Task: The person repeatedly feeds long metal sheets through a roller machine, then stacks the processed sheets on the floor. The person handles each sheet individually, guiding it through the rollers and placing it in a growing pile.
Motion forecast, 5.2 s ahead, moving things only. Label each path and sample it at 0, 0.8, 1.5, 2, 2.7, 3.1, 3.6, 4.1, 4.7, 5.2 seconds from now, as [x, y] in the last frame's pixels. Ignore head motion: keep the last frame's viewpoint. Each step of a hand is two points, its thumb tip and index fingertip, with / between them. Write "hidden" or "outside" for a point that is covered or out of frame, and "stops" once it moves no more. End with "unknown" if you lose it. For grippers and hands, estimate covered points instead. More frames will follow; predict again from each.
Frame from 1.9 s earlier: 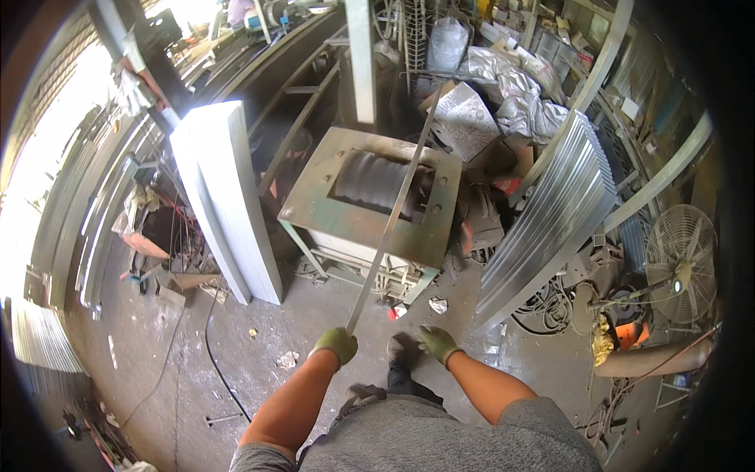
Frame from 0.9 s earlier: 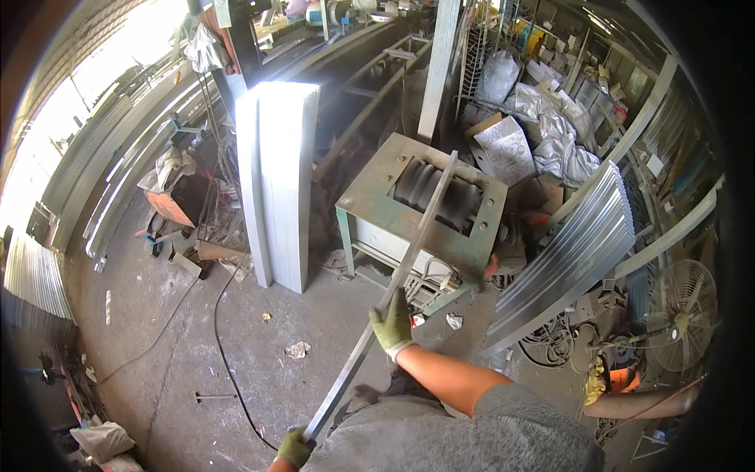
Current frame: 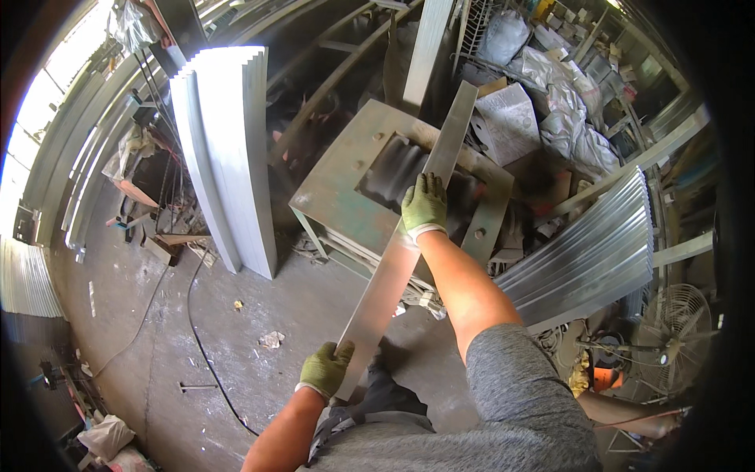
long flat silver metal bar: [407, 242] [378, 299] [356, 341] [343, 348] [377, 288] [422, 206] [442, 169] [448, 160] [431, 194] [438, 174]
left hand: [352, 344]/[341, 351] [314, 395]/[311, 398] [288, 431]/[289, 436] [269, 450]/[271, 453] [309, 399]/[296, 398] [375, 298]/[357, 302] [410, 243]/[389, 246] [429, 222]/[410, 231] [401, 272]/[386, 277] [414, 241]/[397, 246]
right hand: [412, 188]/[422, 174] [385, 248]/[400, 226] [350, 317]/[365, 295] [318, 360]/[336, 340] [366, 267]/[387, 242] [403, 237]/[412, 218] [425, 205]/[431, 190] [443, 173]/[448, 160] [425, 213]/[430, 195] [432, 184]/[438, 170]

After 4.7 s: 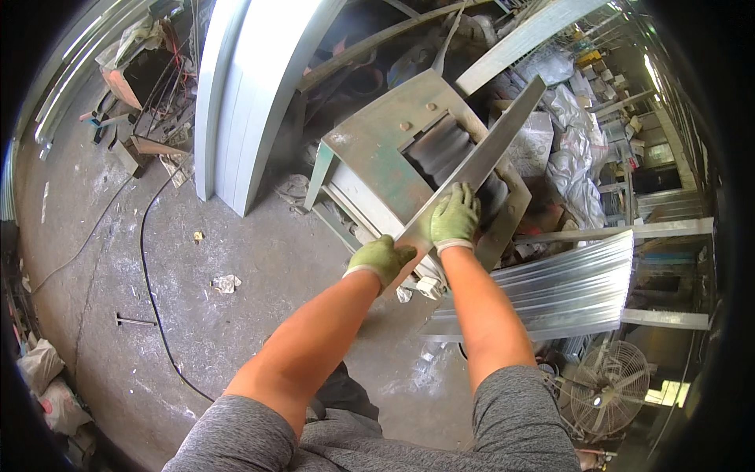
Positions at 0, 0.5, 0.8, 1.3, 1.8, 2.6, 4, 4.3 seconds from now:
long flat silver metal bar: [462, 183] [473, 166] [479, 160] [464, 176] [443, 212] [350, 269] [489, 159] [492, 157]
left hand: [413, 250]/[389, 250] [434, 222]/[409, 221] [440, 217]/[416, 216] [416, 249]/[388, 249] [374, 304]/[352, 301] [248, 384]/[237, 377] [429, 217]/[417, 222] [419, 223]/[408, 217]
right hand: [446, 197]/[456, 183] [460, 173]/[469, 162] [464, 170]/[470, 161] [457, 175]/[468, 162] [429, 220]/[445, 201] [321, 336]/[327, 320] [424, 275]/[440, 267] [429, 277]/[442, 267]

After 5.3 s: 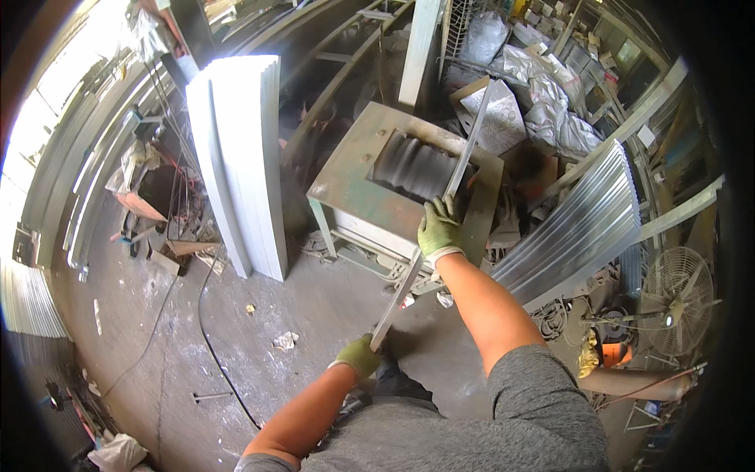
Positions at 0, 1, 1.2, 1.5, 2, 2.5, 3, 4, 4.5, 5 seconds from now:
long flat silver metal bar: [436, 230] [373, 319] [369, 326] [382, 293] [405, 235] [415, 223] [395, 263] [371, 324] [373, 316] [402, 242]
left hand: [375, 352]/[373, 344] [300, 451]/[298, 440] [291, 460]/[287, 448] [313, 432]/[307, 418] [355, 343]/[348, 352] [360, 328]/[351, 342] [334, 372]/[332, 379] [290, 433]/[295, 441] [286, 436]/[290, 443] [349, 357]/[336, 359]
right hand: [424, 217]/[428, 203] [334, 384]/[336, 368] [331, 398]/[326, 384] [347, 329]/[351, 317] [382, 210]/[391, 217] [389, 204]/[396, 208] [368, 256]/[376, 259] [322, 361]/[329, 360] [319, 367]/[326, 363] [376, 241]/[378, 231]

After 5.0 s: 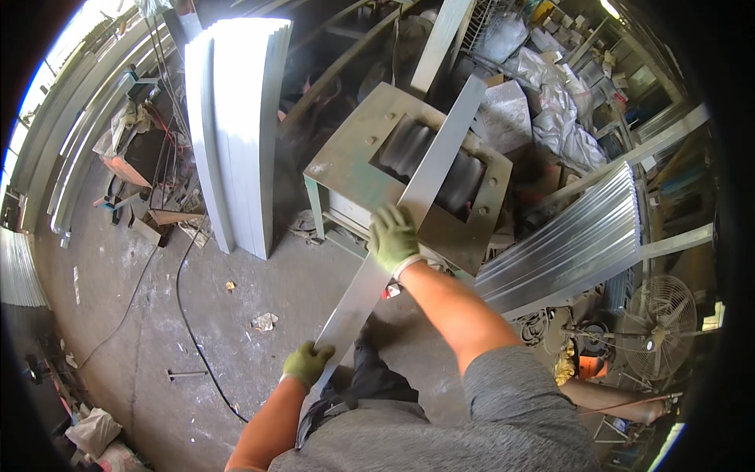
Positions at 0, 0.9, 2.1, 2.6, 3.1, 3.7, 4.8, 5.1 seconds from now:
long flat silver metal bar: [399, 234] [450, 140] [445, 168] [423, 212] [431, 183] [404, 244] [331, 283] [333, 282]
left hand: [333, 349]/[317, 349] [418, 210]/[399, 214] [416, 238]/[399, 246] [376, 310]/[359, 314] [384, 285]/[364, 289] [346, 358]/[329, 362] [236, 425]/[224, 428] [221, 406]/[217, 401]
right hand: [372, 231]/[375, 219] [437, 184]/[439, 175] [444, 167]/[448, 158] [410, 232]/[416, 218] [433, 172]/[438, 163] [417, 216]/[425, 195] [351, 311]/[348, 295] [335, 288]/[331, 271]

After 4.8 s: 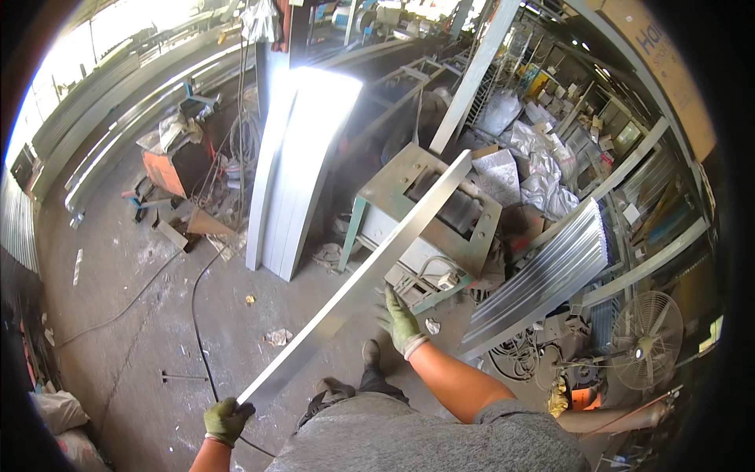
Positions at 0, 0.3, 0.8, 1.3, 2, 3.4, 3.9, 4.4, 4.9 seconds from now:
long flat silver metal bar: [366, 281] [383, 259] [447, 184] [341, 275] [401, 289] [406, 303] [408, 291] [419, 261] [416, 273]
left hand: [251, 410]/[237, 412] [246, 381]/[246, 372] [292, 352]/[288, 329] [196, 306]/[167, 273] [285, 410]/[280, 396] [314, 424]/[307, 416] [321, 408]/[311, 399] [376, 325]/[360, 339] [359, 342]/[350, 355]
right hand: [389, 290]/[382, 287] [386, 261]/[378, 257] [405, 258]/[407, 248] [391, 296]/[387, 282] [397, 297]/[386, 293] [405, 303]/[398, 303] [409, 289]/[397, 282] [415, 224]/[419, 228] [410, 239]/[416, 243]

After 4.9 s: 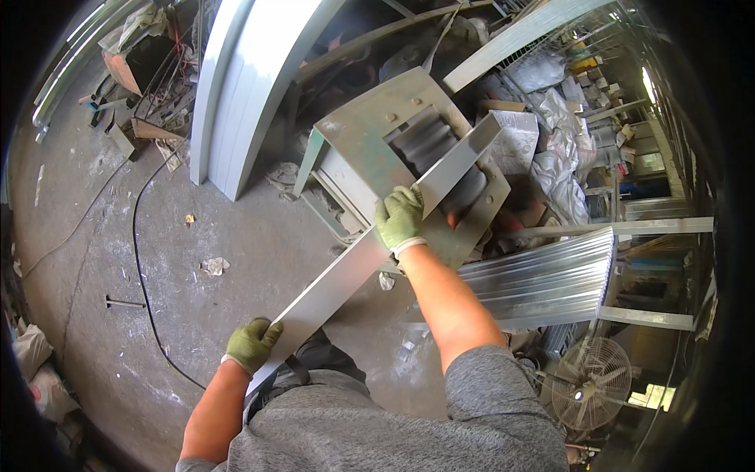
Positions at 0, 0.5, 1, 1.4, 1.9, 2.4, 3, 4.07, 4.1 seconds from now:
long flat silver metal bar: [372, 251] [338, 277] [322, 284] [357, 257] [336, 266] [378, 225] [326, 275] [375, 222] [380, 221]
left hand: [280, 327]/[271, 333] [241, 357]/[238, 361] [212, 377]/[212, 379] [255, 343]/[248, 346] [223, 357]/[221, 362] [264, 345]/[266, 321] [220, 392]/[223, 373] [256, 353]/[248, 344] [266, 344]/[257, 333]
right hand: [378, 201]/[384, 206] [334, 241]/[341, 245] [286, 283]/[294, 286] [353, 221]/[359, 228] [292, 291]/[302, 287] [331, 225]/[346, 240] [255, 312]/[273, 320] [308, 250]/[317, 255] [324, 232]/[332, 238]

